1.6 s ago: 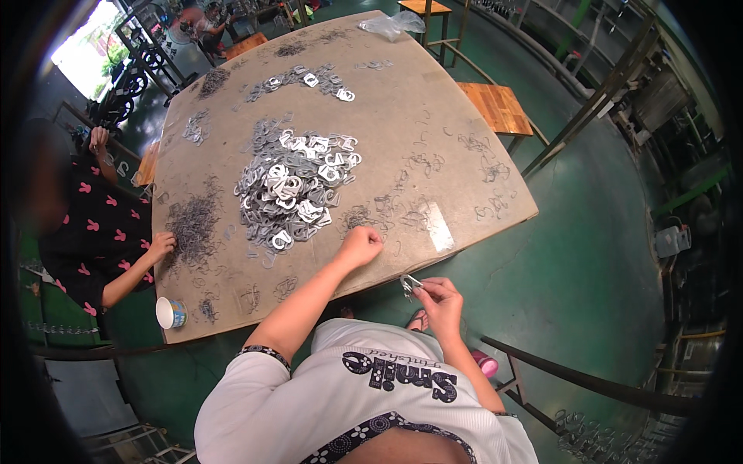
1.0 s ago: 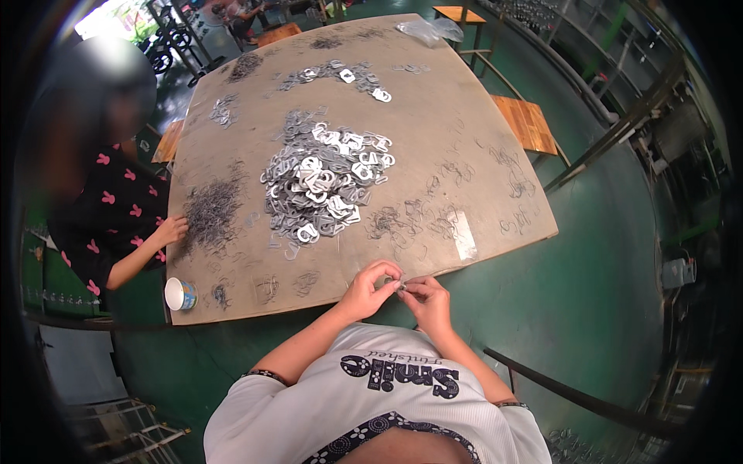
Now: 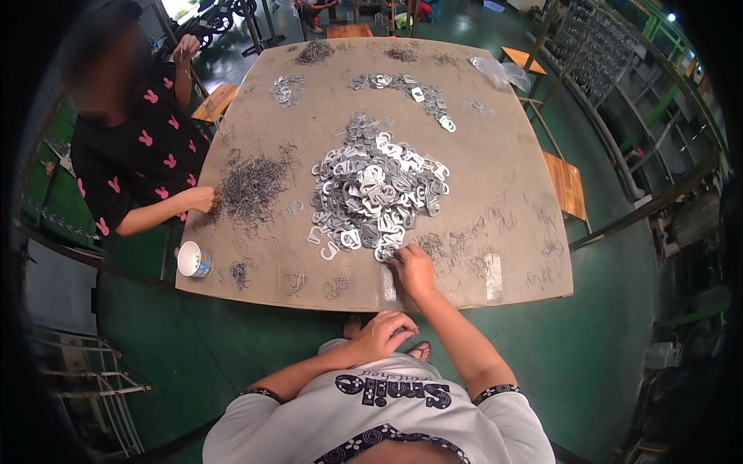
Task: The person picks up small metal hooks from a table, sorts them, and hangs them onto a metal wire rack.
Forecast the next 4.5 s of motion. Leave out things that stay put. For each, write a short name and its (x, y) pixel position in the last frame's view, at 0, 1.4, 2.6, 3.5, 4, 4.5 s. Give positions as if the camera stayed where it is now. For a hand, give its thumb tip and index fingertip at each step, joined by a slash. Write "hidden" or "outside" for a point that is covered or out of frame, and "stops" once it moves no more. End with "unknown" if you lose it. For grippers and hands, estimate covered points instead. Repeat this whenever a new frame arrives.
bunch of linked metal hooks: (409, 331) (441, 323) (444, 323) (424, 321) stops
left hand: (408, 335)/(413, 331) (427, 333)/(430, 327) (422, 290)/(419, 287) (399, 292)/(397, 291) (382, 290)/(378, 288) (398, 301)/(394, 300)
right hand: (397, 260)/(397, 253) (446, 323)/(447, 312) (448, 332)/(453, 318) (429, 328)/(431, 314) stops

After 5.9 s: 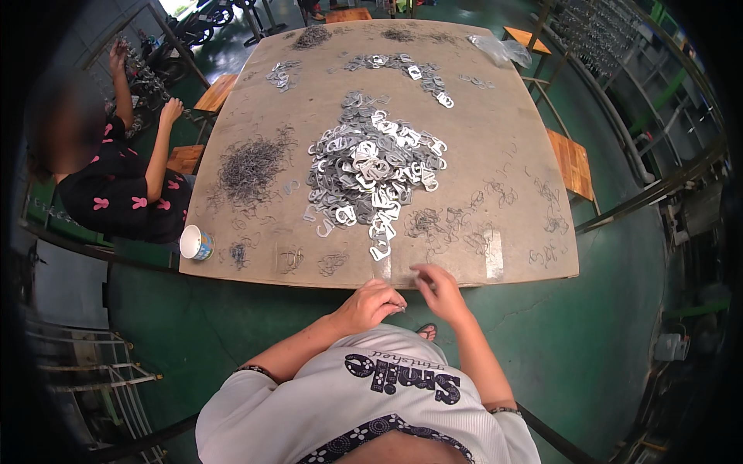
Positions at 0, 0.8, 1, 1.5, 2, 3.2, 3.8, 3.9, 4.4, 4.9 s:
bunch of linked metal hooks: (399, 309) (403, 303) (409, 297) (426, 288) (435, 297) (436, 296) (431, 295) (430, 295) (417, 295) (403, 311)
flat silver metal hook: hidden (405, 246) (422, 259) (426, 282) hidden hidden hidden hidden hidden hidden
left hand: (397, 310)/(397, 306) (401, 305)/(403, 301) (409, 299)/(409, 295) (423, 300)/(422, 295) (406, 236)/(416, 223) (415, 259)/(416, 254) (426, 294)/(424, 291) (425, 296)/(423, 292) (410, 299)/(411, 296) (400, 312)/(401, 310)
right hand: (415, 287)/(412, 267) (406, 250)/(407, 245) (422, 263)/(420, 259) (432, 293)/(433, 282) (446, 305)/(447, 293) (441, 305)/(446, 289) (431, 303)/(440, 283) (429, 303)/(438, 282) (419, 302)/(425, 281) (400, 264)/(403, 250)

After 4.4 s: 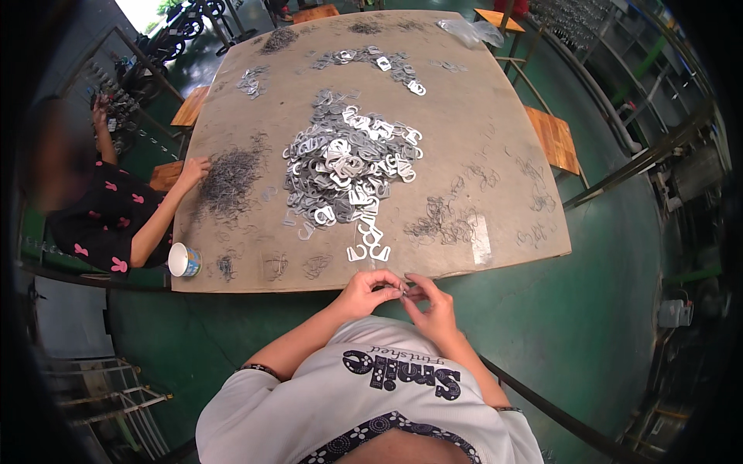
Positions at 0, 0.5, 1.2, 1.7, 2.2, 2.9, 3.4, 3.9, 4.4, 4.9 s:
bunch of linked metal hooks: (404, 290) (392, 307) (412, 289) (425, 287) (442, 284) (416, 286) (388, 297) (380, 305) (416, 297) (436, 286)
flat silver metal hook: (356, 253) (356, 253) (356, 253) (356, 253) (356, 253) (356, 253) (356, 253) (391, 260) (430, 268) (443, 271)
flat silver metal hook: (381, 253) (379, 251) (412, 277) hidden hidden hidden hidden hidden hidden hidden
left hand: (397, 294)/(398, 291) (389, 309)/(390, 307) (407, 298)/(406, 293) (397, 220)/(395, 219) (402, 217)/(402, 214) (410, 291)/(410, 284) (382, 301)/(383, 299) (376, 308)/(377, 306) (410, 301)/(414, 296) (431, 292)/(432, 286)
right hand: (407, 296)/(410, 275) (386, 258)/(387, 244) (423, 285)/(423, 278) (440, 288)/(440, 281) (449, 293)/(456, 277) (419, 295)/(427, 269) (401, 281)/(400, 260) (367, 259)/(367, 248) (435, 271)/(435, 267) (447, 279)/(450, 271)

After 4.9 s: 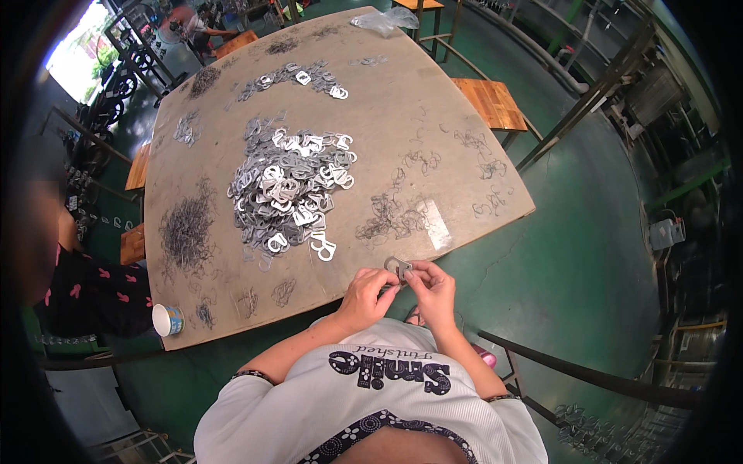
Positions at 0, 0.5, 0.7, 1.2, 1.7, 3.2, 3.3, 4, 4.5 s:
bunch of linked metal hooks: (398, 283) (404, 277) (412, 274) (423, 271) (390, 288) (389, 283) (390, 284) (425, 286) (432, 287)
flat silver metal hook: (326, 251) (326, 251) (326, 251) (326, 251) (326, 251) (388, 276) (389, 278) hidden hidden
left hand: (395, 290)/(394, 284) (383, 255)/(382, 254) (383, 247)/(381, 244) (416, 267)/(416, 262) (385, 290)/(388, 288) (386, 294)/(386, 292) (386, 295)/(387, 292) (360, 247)/(359, 245) (353, 238)/(349, 237)
right hand: (407, 273)/(409, 265) (420, 281)/(421, 275) (424, 279)/(426, 274) (432, 273)/(434, 265) (404, 275)/(405, 265) (401, 286)/(397, 275) (402, 287)/(399, 276) (439, 292)/(440, 280) (445, 293)/(447, 281)

